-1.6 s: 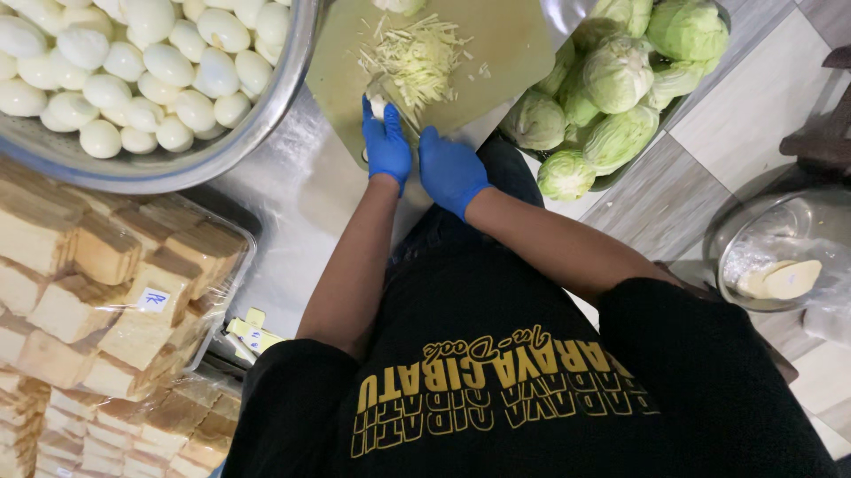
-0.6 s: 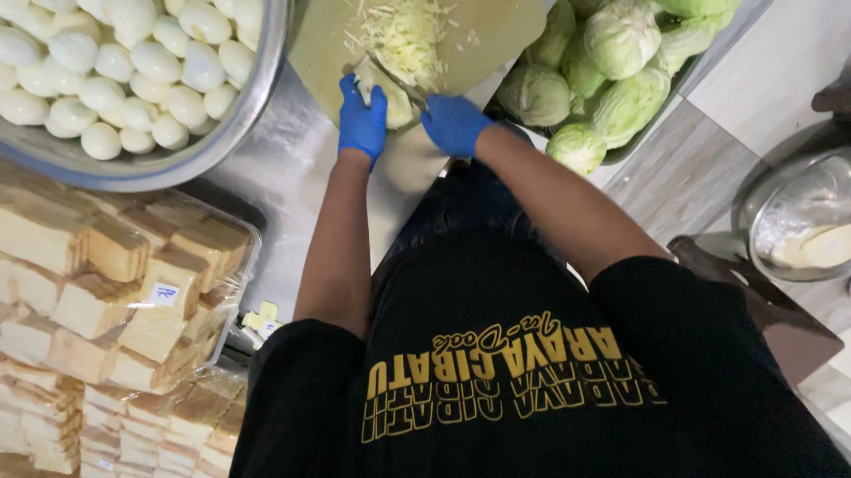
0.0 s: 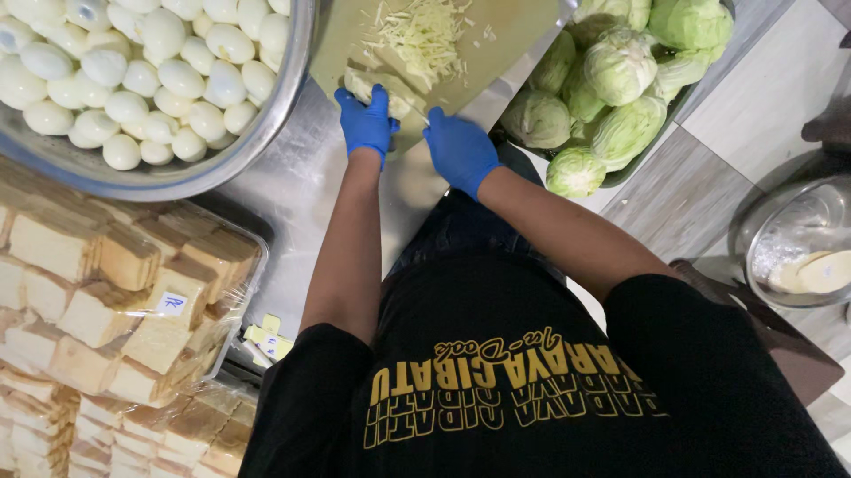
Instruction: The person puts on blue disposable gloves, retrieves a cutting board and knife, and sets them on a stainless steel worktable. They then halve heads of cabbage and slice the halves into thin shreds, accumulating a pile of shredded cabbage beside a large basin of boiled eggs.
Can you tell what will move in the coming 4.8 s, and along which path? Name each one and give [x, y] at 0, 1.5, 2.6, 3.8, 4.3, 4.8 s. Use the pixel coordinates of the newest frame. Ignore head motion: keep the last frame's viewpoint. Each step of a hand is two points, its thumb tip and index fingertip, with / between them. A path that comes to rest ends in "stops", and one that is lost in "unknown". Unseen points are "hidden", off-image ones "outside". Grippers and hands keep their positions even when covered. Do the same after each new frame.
right hand: [429, 131]/[438, 124] [424, 150]/[426, 139] [431, 146]/[433, 139] [432, 139]/[435, 130] [438, 129]/[440, 117] [429, 137]/[431, 125]

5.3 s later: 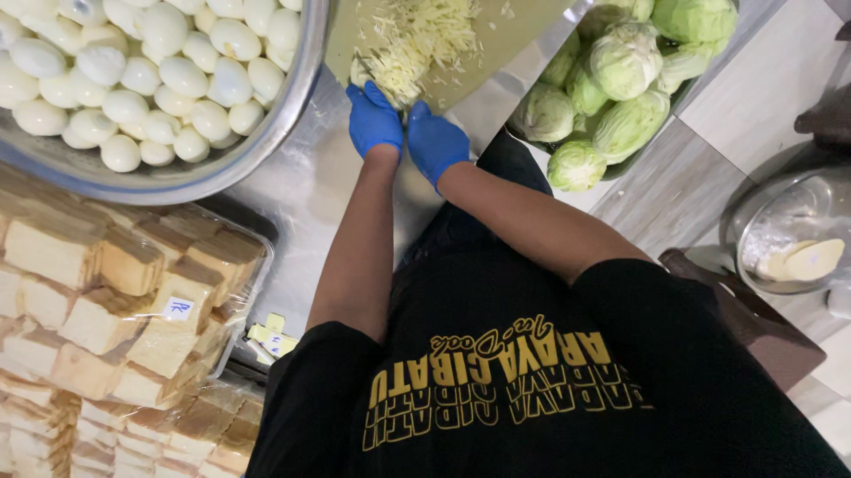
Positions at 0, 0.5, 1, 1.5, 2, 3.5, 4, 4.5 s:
kitchen knife: [396, 102] [438, 38] [447, 33] [416, 72] [422, 88] [417, 82] [425, 78] [439, 53]
cabbage wedge: [368, 76] [370, 63] [389, 40] [395, 65] [386, 67] [392, 71] [402, 76] [406, 74]
pile of shredded cabbage: [425, 36] outside outside stops
left hand: [371, 82]/[356, 83] [373, 65]/[355, 67] [393, 41]/[377, 39] [394, 72]/[384, 76] [389, 77]/[380, 82] [392, 73]/[384, 75] [391, 74]/[382, 75] [420, 86]/[396, 73]
right hand: [420, 124]/[425, 118] [468, 67]/[476, 59] [471, 72]/[478, 60] [447, 103]/[446, 93] [469, 115]/[466, 103] [451, 113]/[455, 102] [464, 99]/[463, 90] [472, 81]/[474, 66]

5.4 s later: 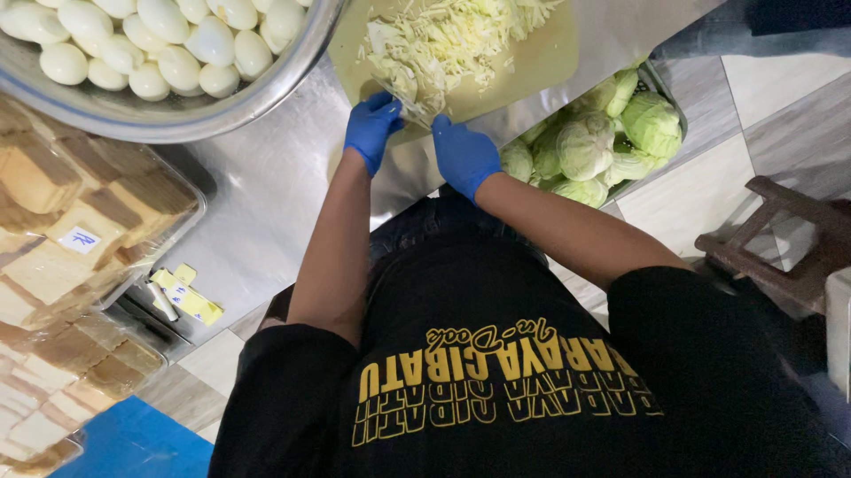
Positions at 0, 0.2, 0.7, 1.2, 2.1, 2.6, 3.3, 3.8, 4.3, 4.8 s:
kitchen knife: [412, 109] [415, 105] [423, 89] [423, 102] [441, 89] [452, 81] [422, 104] [464, 79] [449, 134] [449, 142]
cabbage wedge: [399, 98] [403, 100] [404, 95] [402, 106] [253, 127] stops
small cabbage chunk: [380, 36] [380, 36] [380, 36] [380, 36] [380, 3] [400, 87] [399, 94] [268, 126] hidden hidden
left hand: [399, 102]/[402, 92] [403, 103]/[402, 91] [408, 94]/[403, 78] [403, 95]/[397, 84] [380, 23]/[394, 1] [390, 85]/[374, 77] [404, 94]/[391, 91] [272, 138]/[260, 132] [425, 59]/[423, 31] outside
right hand: [448, 144]/[445, 131] [443, 127]/[445, 120] [453, 120]/[451, 109] [450, 127]/[447, 109] [488, 125]/[493, 121] [474, 99]/[487, 102] [445, 136]/[447, 129] [484, 129]/[488, 112] [470, 156]/[474, 150] [465, 157]/[472, 149]

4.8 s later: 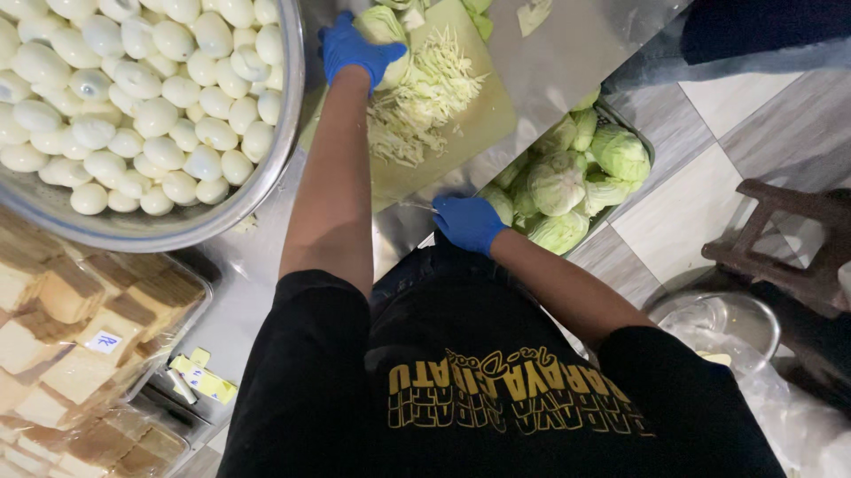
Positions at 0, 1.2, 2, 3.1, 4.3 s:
kitchen knife: [419, 206] [402, 150] [402, 126] [423, 102] [490, 17]
cabbage half: [382, 40] [349, 195] [372, 210] [378, 222] [352, 262]
left hand: [398, 45]/[341, 9] [379, 201]/[347, 181] [375, 181]/[380, 168] [387, 200]/[408, 154] [418, 256]/[405, 158]
right hand: [435, 217]/[441, 208] [410, 182]/[409, 177] [402, 162]/[401, 165] [419, 157]/[417, 151] [478, 65]/[468, 63]

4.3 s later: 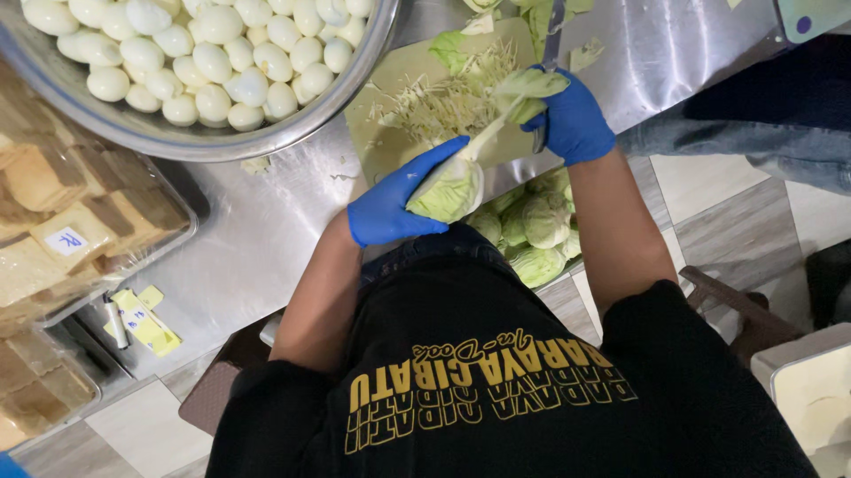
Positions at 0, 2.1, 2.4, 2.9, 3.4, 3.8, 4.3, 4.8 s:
kitchen knife: [551, 46] hidden [505, 98] [471, 121] [441, 143] [418, 159] [445, 137] [417, 115]
cabbage half: [447, 189] [390, 167] [382, 165] [376, 169] [381, 162] [381, 169] [384, 168] [388, 156]
pile of shredded cabbage: [452, 100] [452, 100] [452, 100] [452, 100] [452, 100] [452, 100] [463, 90] [474, 91]
outer cabbage leaf: [527, 90] [559, 73] [547, 36] stops
left hand: [445, 233]/[458, 139] [377, 172]/[390, 141] [373, 187]/[385, 138] [393, 186]/[367, 185] [413, 176]/[349, 164] [390, 166]/[346, 142] [392, 160]/[349, 139] [391, 140]/[367, 131]
right hand: [528, 84]/[518, 81] [633, 26]/[645, 28] [508, 113]/[518, 113] [439, 55]/[442, 29] unknown

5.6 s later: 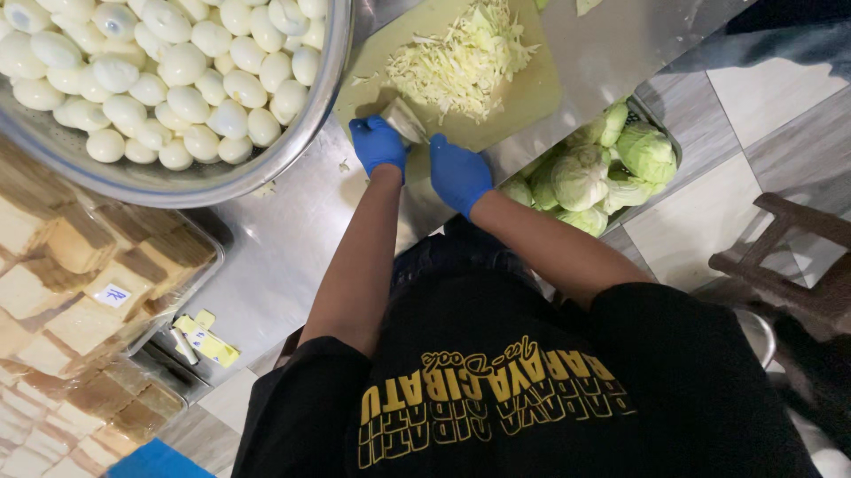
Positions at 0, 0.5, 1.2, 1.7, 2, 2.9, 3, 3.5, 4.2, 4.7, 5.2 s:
kitchen knife: [416, 122] [408, 123] [413, 128] [417, 125] [419, 127] [411, 131] [408, 138] [408, 140] [400, 131] [406, 137] [403, 138]
cabbage half: [400, 123] [399, 123] [398, 128] [401, 128] [403, 126] [390, 131] [389, 136] [380, 135] [388, 133] [390, 138] [387, 140]
left hand: [373, 111]/[375, 114] [365, 106]/[367, 114] [363, 106]/[344, 108] [368, 107]/[349, 108] [365, 104]/[352, 104] [355, 114]/[360, 116] [354, 117]/[358, 121] [392, 122]/[347, 128] [372, 110]/[351, 115] [374, 115]/[352, 118] [377, 123]/[357, 120]
right hand: [437, 153]/[440, 148] [440, 152]/[441, 147] [438, 163]/[437, 153] [442, 163]/[446, 152] [445, 157]/[444, 152] [434, 169]/[435, 159] [434, 166]/[435, 159] [427, 170]/[432, 162] [427, 161]/[426, 153] [429, 164]/[429, 159] [430, 172]/[432, 165]

